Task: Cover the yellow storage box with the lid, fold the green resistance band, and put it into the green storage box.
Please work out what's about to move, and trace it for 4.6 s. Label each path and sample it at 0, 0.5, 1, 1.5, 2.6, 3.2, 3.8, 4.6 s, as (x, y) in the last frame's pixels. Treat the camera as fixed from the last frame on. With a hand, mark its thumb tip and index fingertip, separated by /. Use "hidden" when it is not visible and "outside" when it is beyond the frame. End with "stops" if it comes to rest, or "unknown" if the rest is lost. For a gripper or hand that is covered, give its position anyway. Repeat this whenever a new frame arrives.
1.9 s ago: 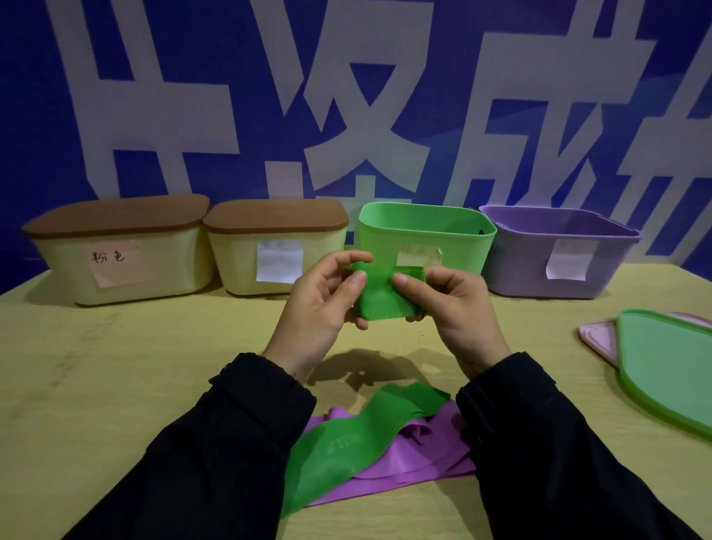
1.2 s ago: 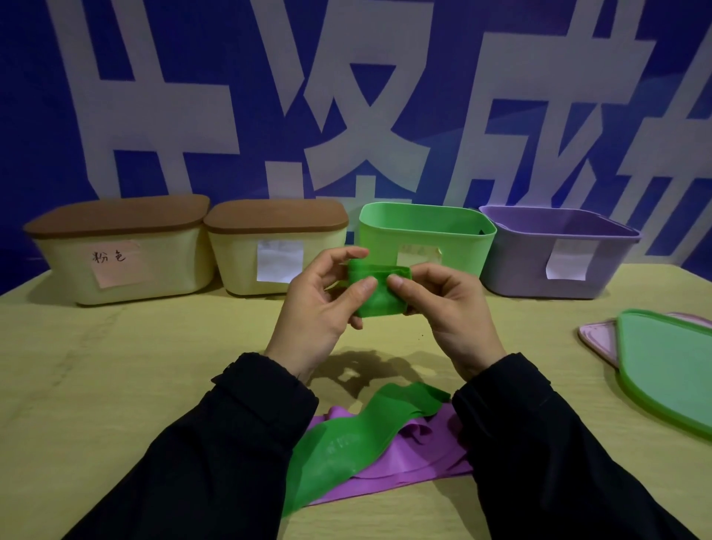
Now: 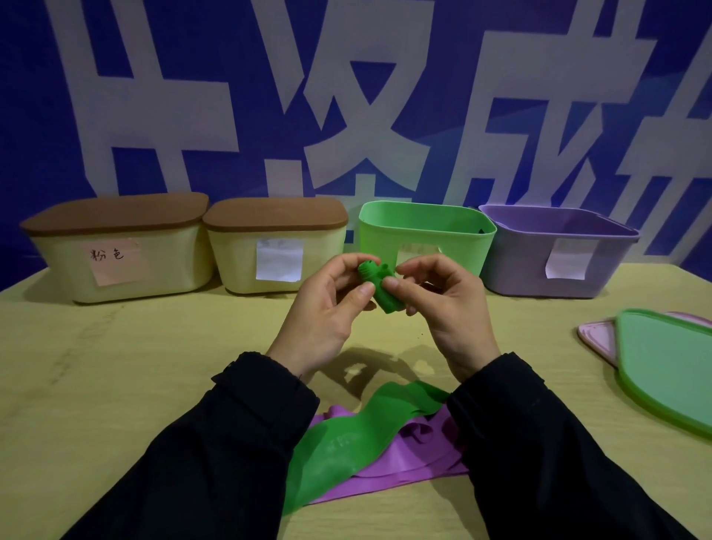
green resistance band: (380, 285) (378, 281) (401, 253) (428, 210) hidden hidden hidden hidden
green resistance band: (355, 440) (355, 440) (355, 440) (355, 440) (355, 440) (289, 466) (387, 405) (371, 342)
left hand: (370, 287)/(379, 264) (369, 281)/(380, 259) (393, 248)/(397, 238) (423, 205)/(416, 201) (298, 351)/(294, 354) (217, 398)/(231, 399) (210, 366)/(228, 376) (362, 266)/(369, 265)
right hand: (388, 284)/(397, 276) (381, 292)/(393, 284) (411, 263)/(410, 252) (435, 209)/(441, 204) (303, 370)/(309, 372) outside/(172, 501) (165, 512)/(186, 500) (382, 275)/(382, 272)

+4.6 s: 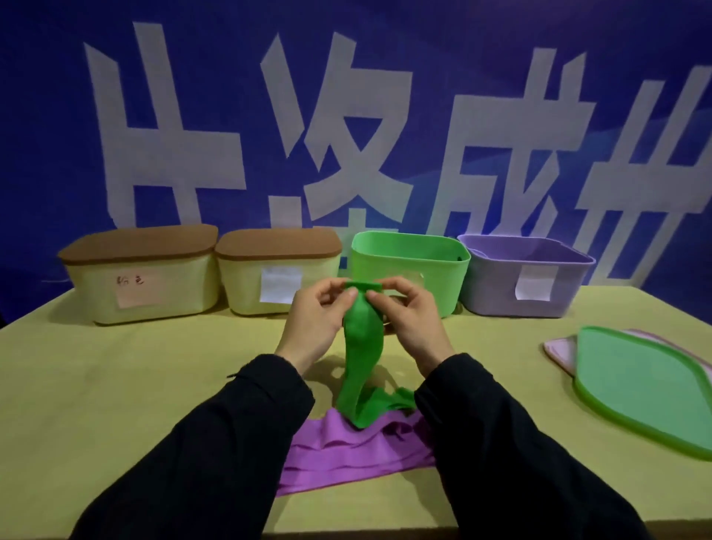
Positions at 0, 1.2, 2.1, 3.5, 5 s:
green resistance band: (362, 356) (359, 379) (356, 373) (391, 342) (393, 324)
left hand: (353, 290)/(359, 289) (351, 313)/(358, 307) (355, 310)/(357, 300) (354, 304)/(361, 290) (353, 299)/(350, 280)
right hand: (369, 298)/(370, 295) (368, 313)/(364, 303) (369, 308)/(366, 302) (363, 311)/(364, 302) (383, 310)/(389, 317)

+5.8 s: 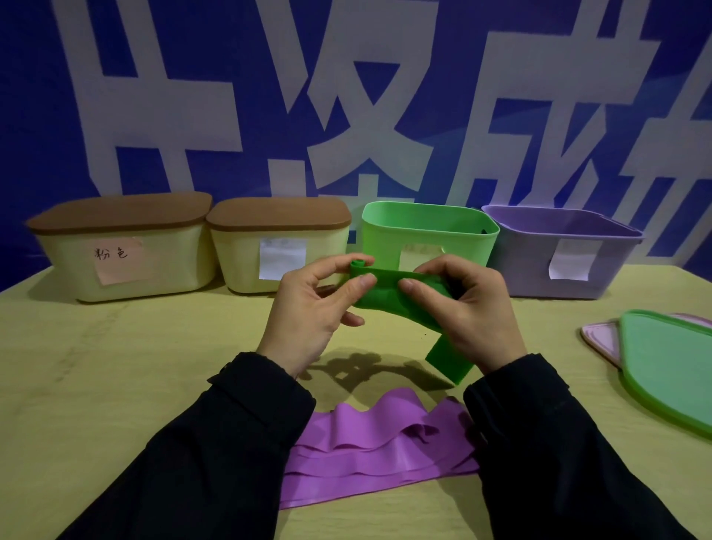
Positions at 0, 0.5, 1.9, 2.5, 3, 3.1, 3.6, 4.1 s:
green resistance band: (409, 305) (405, 306) (400, 294) (395, 298) (395, 297) (395, 299) (394, 300) (387, 342)
left hand: (366, 279)/(370, 259) (352, 270)/(367, 246) (360, 270)/(354, 246) (372, 280)/(362, 261) (366, 280)/(362, 267) (363, 280)/(364, 269) (382, 284)/(371, 260) (392, 308)/(377, 290)
right hand: (403, 284)/(412, 284) (398, 289)/(407, 283) (408, 274)/(414, 280) (403, 275)/(403, 282) (405, 274)/(405, 282) (404, 274)/(405, 283) (399, 276)/(400, 286) (383, 290)/(378, 281)

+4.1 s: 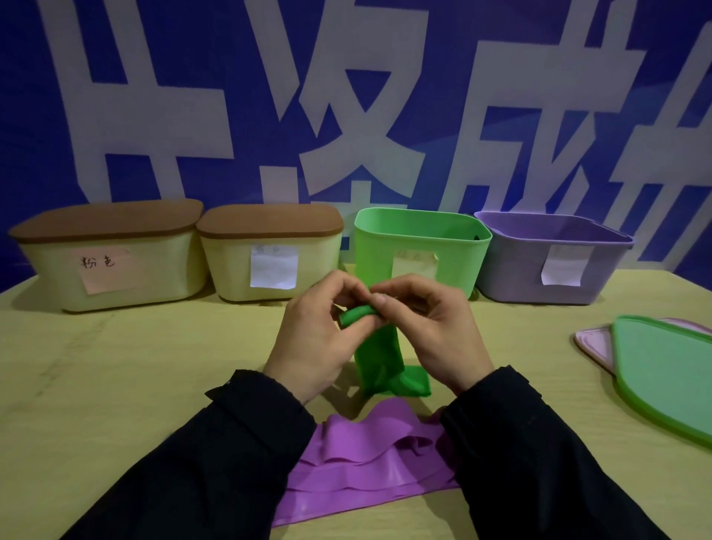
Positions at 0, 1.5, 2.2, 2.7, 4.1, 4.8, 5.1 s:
green resistance band: (378, 352) (355, 330) (382, 331) (366, 336) (369, 336) (362, 325) (363, 325)
left hand: (384, 317)/(368, 298) (355, 285)/(347, 278) (375, 296)/(367, 281) (365, 297)/(364, 281) (358, 300)/(365, 286) (355, 289)/(358, 272) (362, 291)/(357, 270)
right hand: (374, 299)/(369, 290) (368, 303)/(375, 284) (386, 287)/(384, 281) (378, 292)/(379, 282) (375, 304)/(378, 291) (375, 295)/(375, 275) (378, 296)/(378, 277)

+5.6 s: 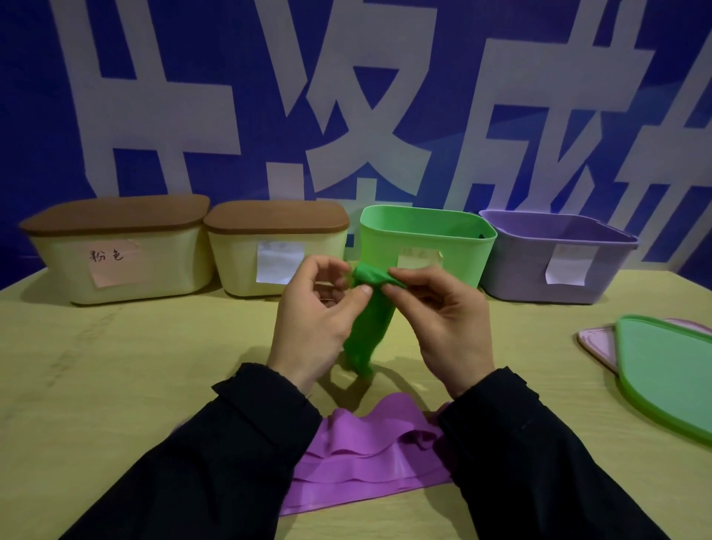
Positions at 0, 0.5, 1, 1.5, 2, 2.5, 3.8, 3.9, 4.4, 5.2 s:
green resistance band: (370, 314) (370, 285) (376, 324) (388, 294) (387, 299) (387, 294) (381, 294) (380, 295) (386, 279) (387, 288)
left hand: (365, 285)/(356, 272) (365, 267)/(372, 276) (384, 298)/(391, 283) (366, 288)/(366, 257) (370, 288)/(366, 252) (367, 284)/(364, 246) (355, 275)/(361, 249) (351, 270)/(360, 238) (349, 267)/(347, 238) (364, 277)/(368, 257)
right hand: (385, 290)/(389, 273) (383, 297)/(388, 285) (387, 298)/(374, 269) (398, 287)/(414, 279) (392, 288)/(403, 281) (395, 288)/(402, 277) (393, 285)/(401, 298) (392, 286)/(402, 297) (411, 282)/(418, 278) (403, 282)/(397, 274)

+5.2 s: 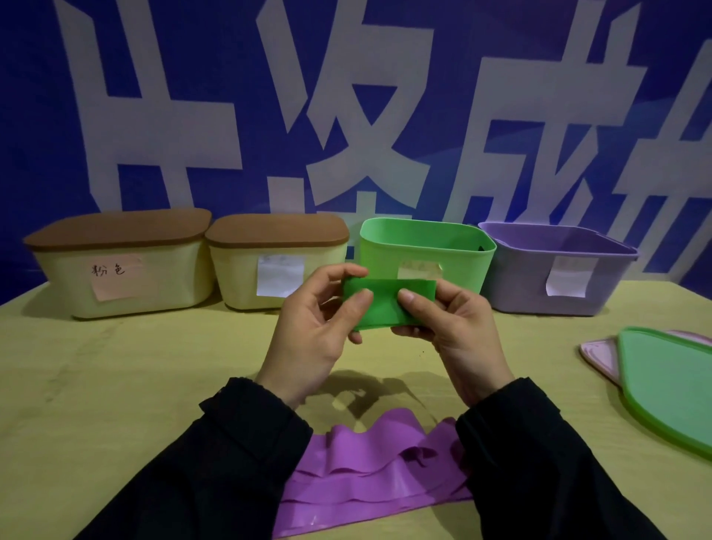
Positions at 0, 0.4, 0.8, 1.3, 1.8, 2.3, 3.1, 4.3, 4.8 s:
green resistance band: (386, 303) (387, 301) (381, 304) (378, 306) (378, 308) (374, 303) (371, 313) (430, 226) hidden
left hand: (363, 292)/(367, 272) (361, 292)/(367, 262) (368, 299)/(359, 277) (371, 302)/(360, 276) (377, 299)/(373, 282) (366, 301)/(364, 279) (367, 321)/(371, 295) (423, 223)/(420, 222) (446, 249)/(446, 250)
right hand: (403, 296)/(396, 289) (404, 293)/(393, 289) (396, 298)/(391, 295) (392, 301)/(388, 303) (389, 304)/(389, 303) (384, 308)/(387, 301) (378, 313)/(384, 307) (440, 227)/(440, 225) (455, 259)/(451, 256)

